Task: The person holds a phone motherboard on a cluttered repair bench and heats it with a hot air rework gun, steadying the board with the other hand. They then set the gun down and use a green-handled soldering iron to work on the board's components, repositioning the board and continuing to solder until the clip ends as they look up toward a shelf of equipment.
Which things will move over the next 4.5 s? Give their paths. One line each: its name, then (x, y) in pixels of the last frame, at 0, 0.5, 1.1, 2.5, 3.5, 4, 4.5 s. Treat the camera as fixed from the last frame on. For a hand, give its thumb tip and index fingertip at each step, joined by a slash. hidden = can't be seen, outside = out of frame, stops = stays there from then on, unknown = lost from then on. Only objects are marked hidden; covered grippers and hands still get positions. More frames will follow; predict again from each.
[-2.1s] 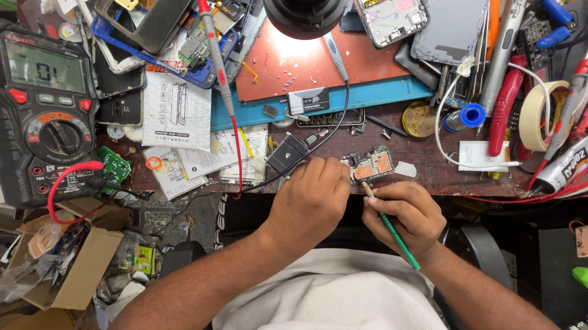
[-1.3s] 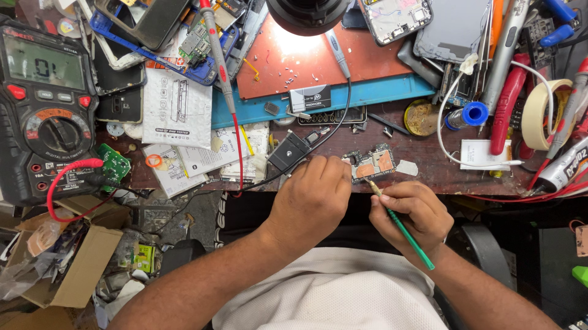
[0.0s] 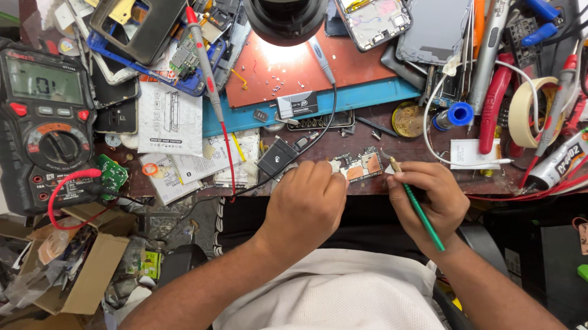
green-handled blade tool: (417, 206) (421, 206) (405, 216) (394, 219) (393, 221) (393, 221) (409, 215)
left hand: (337, 188)/(331, 189) (344, 181)/(340, 180) (339, 177)/(336, 175) (334, 183)/(328, 184) (339, 181)/(332, 181) (342, 179)/(329, 185) (314, 194)/(316, 184)
right hand: (391, 178)/(400, 174) (387, 178)/(393, 170) (374, 188)/(383, 186) (366, 197)/(374, 194) (364, 199)/(373, 196) (363, 200)/(372, 196) (377, 189)/(387, 189)

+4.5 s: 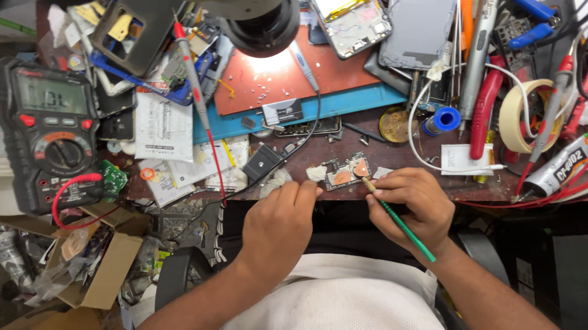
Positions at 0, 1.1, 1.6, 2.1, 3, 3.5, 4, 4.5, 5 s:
green-handled blade tool: (399, 221) (442, 216) (378, 135) (349, 141) stops
phone motherboard: (345, 172) (357, 172) (359, 173) (349, 173) (351, 171) (352, 172) (352, 173) (355, 172) (361, 171)
left hand: (308, 199)/(310, 189) (322, 187)/(336, 171) (325, 189)/(337, 169) (332, 185)/(341, 167) stops
right hand: (371, 194)/(379, 194) (408, 186)/(418, 178) (395, 153)/(406, 137) (364, 188)/(355, 171) (365, 192)/(365, 172) (364, 192)/(363, 168) (370, 193)/(366, 172) (374, 195)/(367, 175) (379, 171)/(379, 165)

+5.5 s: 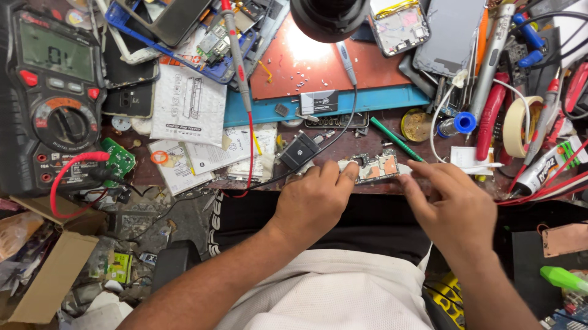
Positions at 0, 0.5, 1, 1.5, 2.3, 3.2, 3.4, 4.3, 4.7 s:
phone motherboard: (375, 167) (361, 166) (362, 165) (360, 166) (358, 162) (360, 164) (359, 164) (361, 161) (363, 160)
small white cleaning wad: (344, 164) (344, 164) (340, 167) (338, 170) (349, 163) (355, 166) stops
left hand: (340, 183)/(350, 163) (332, 182)/(335, 166) (350, 192)/(335, 156) (340, 191)/(327, 167) (341, 195)/(340, 182) (339, 199)/(336, 193) (341, 199)/(337, 191) stops
right hand: (404, 180)/(412, 165) (381, 179)/(391, 154) (358, 177)/(368, 175) (360, 177)/(367, 176) (360, 178)/(365, 173) (365, 174)/(373, 167) (367, 173)/(373, 163) (374, 166)/(382, 165) (379, 163)/(386, 164)

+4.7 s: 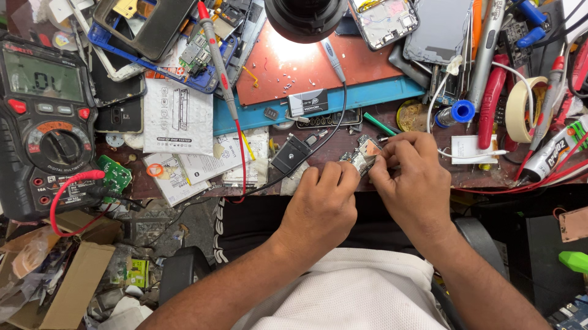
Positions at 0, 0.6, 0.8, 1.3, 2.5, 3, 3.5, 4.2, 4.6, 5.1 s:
green-handled blade tool: (381, 126) (381, 126) (381, 126) (381, 126) (397, 137) (459, 133) (444, 169) (445, 170) (422, 191) (417, 195)
small white cleaning wad: (354, 164) (347, 166) (345, 166) (338, 168) (319, 167) stops
left hand: (343, 192)/(337, 190) (345, 195)/(339, 189) (346, 191)/(341, 184) (336, 181)/(337, 168) (359, 198)/(338, 165) (344, 189)/(335, 154) (344, 190)/(331, 157) (346, 195)/(332, 155) (341, 189)/(331, 152) (341, 191)/(332, 155)
right hand: (379, 157)/(387, 157) (386, 153)/(394, 152) (393, 152)/(397, 150) (389, 177)/(397, 176) (404, 153)/(415, 145) (454, 157)/(440, 162) (415, 170)/(420, 167) (428, 172)/(413, 160) (398, 187)/(397, 174) (389, 188)/(391, 178)

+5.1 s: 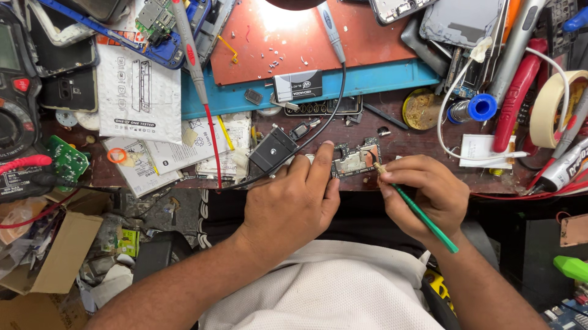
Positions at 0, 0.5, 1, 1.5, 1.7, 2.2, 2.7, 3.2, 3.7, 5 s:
green-handled blade tool: (416, 210) (417, 215) (426, 209) (449, 199) (441, 200) (428, 204) (421, 206) (422, 210) (428, 216) (423, 199)
right hand: (386, 183)/(389, 174) (382, 188)/(388, 182) (388, 186)/(392, 179) (426, 171)/(418, 159) (415, 171)/(413, 160) (391, 176)/(394, 168) (383, 179)/(390, 169) (384, 180)/(391, 175) (387, 184)/(397, 186) (382, 180)/(389, 166)

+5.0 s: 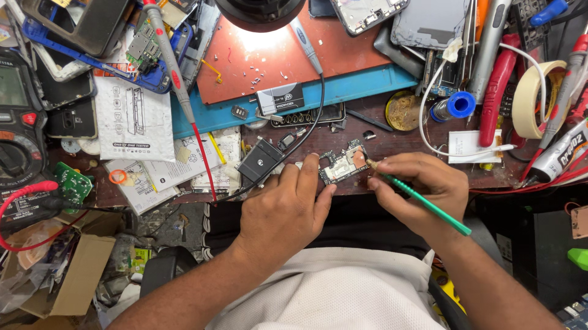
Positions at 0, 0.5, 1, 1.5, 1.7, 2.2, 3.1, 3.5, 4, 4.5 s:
green-handled blade tool: (419, 198) (411, 215) (410, 215) (410, 215) (408, 216) (402, 215) (406, 214) (405, 215) (414, 211) (413, 212)
left hand: (331, 190)/(310, 157) (331, 190)/(311, 155) (332, 190)/(312, 155) (331, 190)/(311, 155) (331, 190)/(311, 155) (330, 188)/(316, 152) (328, 186)/(316, 152) (327, 186)/(319, 146) (333, 189)/(328, 151) (343, 202)/(343, 165)
right hand: (377, 182)/(382, 168) (371, 186)/(383, 181) (370, 185)/(382, 183) (371, 184)/(384, 184) (371, 185)/(383, 185) (365, 186)/(378, 183) (373, 181)/(384, 178) (369, 185)/(378, 182) (388, 175)/(383, 168) (384, 177)/(382, 169)

